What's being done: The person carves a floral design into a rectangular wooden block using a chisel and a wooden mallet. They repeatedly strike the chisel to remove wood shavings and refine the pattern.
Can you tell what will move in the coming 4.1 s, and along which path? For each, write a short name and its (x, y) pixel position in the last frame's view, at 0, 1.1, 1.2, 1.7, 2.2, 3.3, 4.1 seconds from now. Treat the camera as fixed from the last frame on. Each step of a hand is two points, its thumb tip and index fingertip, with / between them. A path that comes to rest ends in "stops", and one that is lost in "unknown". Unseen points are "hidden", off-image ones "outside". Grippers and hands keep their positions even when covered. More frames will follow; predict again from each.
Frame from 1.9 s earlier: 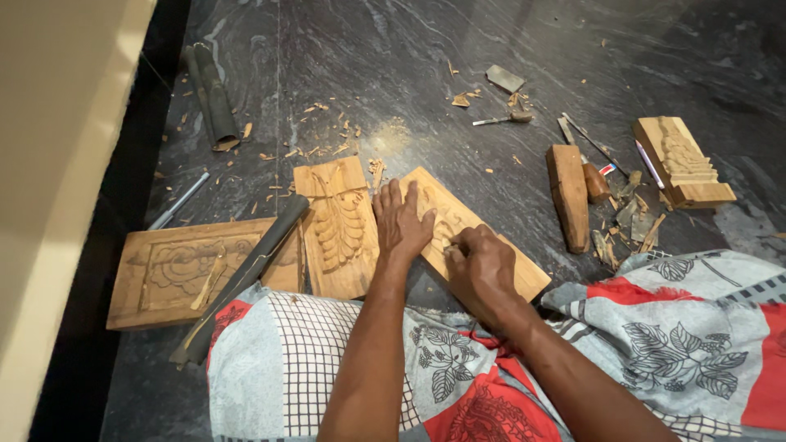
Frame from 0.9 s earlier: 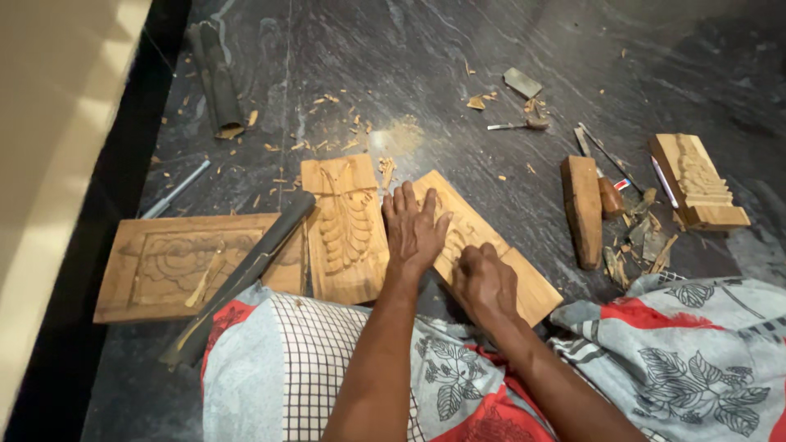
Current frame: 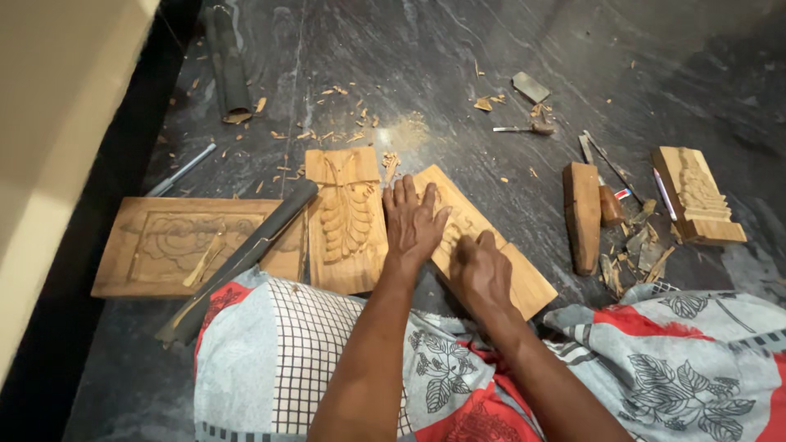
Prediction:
left hand: (447, 209)/(430, 183) (448, 208)/(431, 182) (449, 207)/(430, 180) (449, 208)/(430, 181) (449, 208)/(432, 181) (452, 190)/(442, 171) (453, 193)/(446, 175)
right hand: (456, 250)/(461, 253) (460, 246)/(460, 250) (459, 247)/(460, 247) (460, 243)/(462, 245) (457, 250)/(463, 250) (461, 245)/(457, 232) (461, 241)/(456, 233)

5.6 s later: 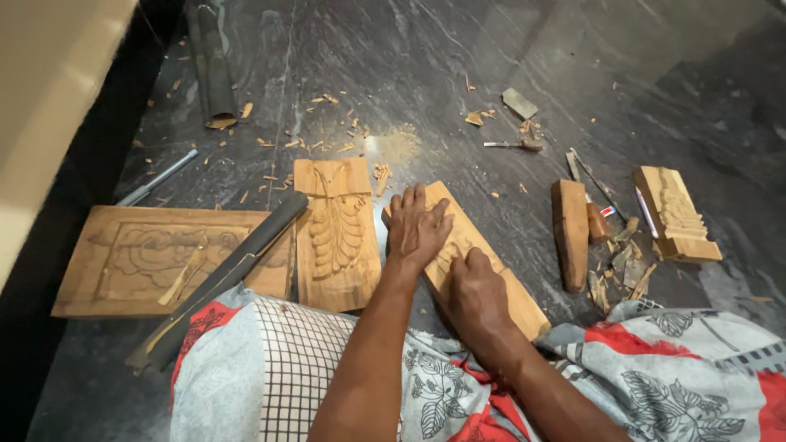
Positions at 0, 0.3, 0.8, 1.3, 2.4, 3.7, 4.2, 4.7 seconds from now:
small folded sandpaper scrap: hidden hidden (494, 258) hidden hidden hidden (522, 238) hidden
right hand: (447, 271)/(452, 253) (447, 274)/(455, 265) (498, 255)/(497, 250) (455, 264)/(458, 254) (443, 273)/(456, 263) (443, 278)/(457, 264) (513, 249)/(517, 240) (458, 274)/(457, 260)

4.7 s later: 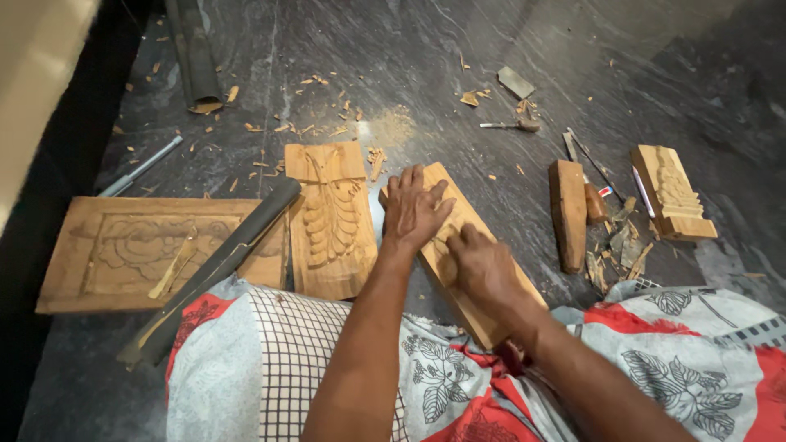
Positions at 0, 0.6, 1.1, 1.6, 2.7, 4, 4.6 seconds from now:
small folded sandpaper scrap: hidden hidden (513, 250) hidden (525, 255) hidden (538, 243)
left hand: (453, 202)/(445, 182) (454, 201)/(445, 178) (456, 201)/(447, 179) (455, 200)/(445, 179) (457, 205)/(438, 161) (428, 290)/(450, 202) (442, 286)/(469, 195)
right hand: (457, 258)/(456, 244) (437, 252)/(451, 240) (512, 256)/(518, 248) (447, 258)/(455, 249) (523, 263)/(523, 255) (457, 258)/(464, 257) (535, 247)/(536, 254)

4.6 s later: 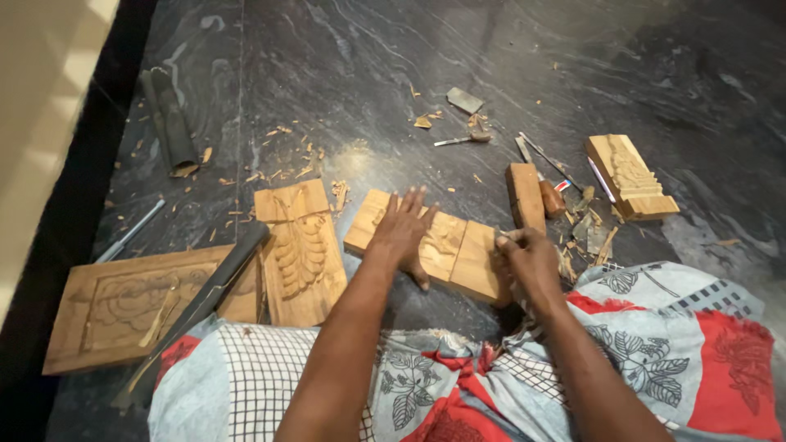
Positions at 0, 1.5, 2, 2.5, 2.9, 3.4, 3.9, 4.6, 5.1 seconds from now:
light wooden block with small floral carving and plain end: (436, 247) (433, 237) (433, 235) (424, 234) stops
small chisel with dark wooden handle: (464, 140) (464, 140) (464, 140) (464, 140) (464, 140) (451, 135) (487, 226) (416, 195) (432, 194)
small folded sandpaper scrap: (506, 236) (463, 286) stops
left hand: (420, 289)/(433, 201) (410, 245)/(395, 220) (402, 247)/(395, 228) (317, 221)/(294, 205) (302, 224)/(284, 209) (330, 223)/(314, 203) (469, 254)/(468, 223) (421, 210)/(422, 204) (436, 218)/(434, 213)
right hand: (500, 241)/(504, 247) (534, 216)/(527, 204) (582, 176)/(579, 181) (552, 184)/(556, 189) (512, 165)/(510, 151) (458, 149)/(458, 141) (486, 219)/(476, 209) (505, 214)/(523, 202) (511, 229)/(534, 196)

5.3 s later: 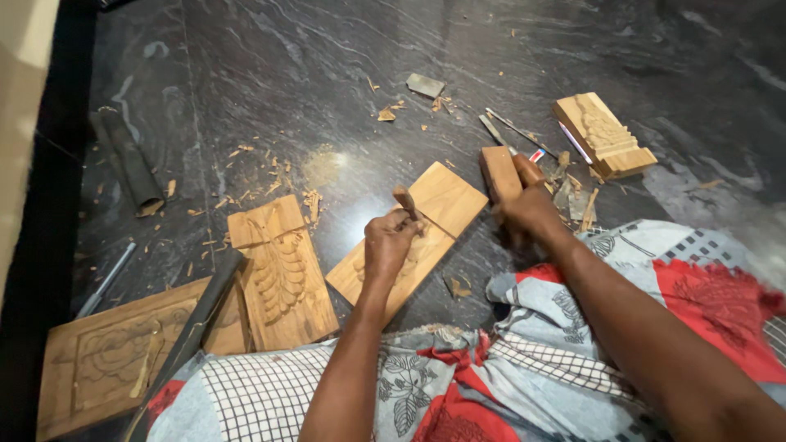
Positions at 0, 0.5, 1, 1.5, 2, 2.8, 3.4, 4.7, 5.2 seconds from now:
wooden mallet: (504, 187) (510, 192) (475, 179) (455, 201) (501, 165) (465, 185) (497, 168) (455, 191) (489, 172)
small chisel with dark wooden handle: (407, 206) (422, 212) (424, 217) (423, 221) (407, 210) (428, 214) (387, 203) (426, 214) (391, 207)
left hand: (422, 223)/(422, 219) (428, 228)/(428, 221) (425, 230)/(429, 223) (425, 235)/(430, 229) (420, 226)/(423, 219) (428, 233)/(435, 228) (403, 217)/(408, 210) (429, 229)/(432, 222) (406, 221)/(411, 215)
right hand: (499, 212)/(517, 172) (511, 232)/(507, 213) (489, 242)/(512, 177) (502, 237)/(477, 184) (516, 225)/(534, 157) (506, 228)/(487, 173) (518, 225)/(529, 158) (500, 219)/(485, 171) (512, 225)/(521, 160)

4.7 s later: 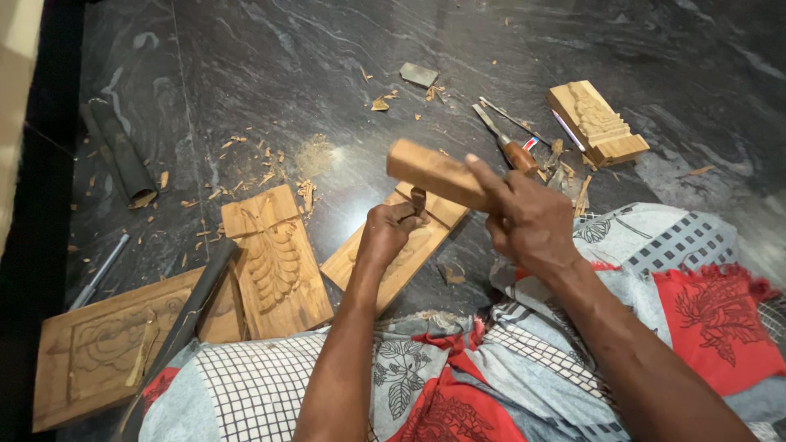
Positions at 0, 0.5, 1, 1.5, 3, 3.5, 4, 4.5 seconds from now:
wooden mallet: (446, 178) (479, 159) (476, 158) (458, 165) (448, 185) (505, 195) (515, 210) (515, 210)
small chisel with dark wooden handle: (419, 204) (384, 196) (400, 201) (416, 204) (417, 210) (386, 191) (432, 236) (459, 236)
left hand: (422, 219)/(425, 212) (399, 211)/(404, 205) (411, 217)/(416, 211) (418, 222)/(423, 216) (418, 224)/(422, 219) (383, 211)/(391, 203) (423, 236)/(418, 204) (439, 262)/(376, 216)
right hand: (491, 207)/(475, 158) (504, 212)/(511, 146) (503, 213)/(514, 144) (493, 208)/(486, 153) (498, 219)/(482, 169) (504, 222)/(524, 198) (457, 262)/(447, 239) (455, 240)/(455, 226)

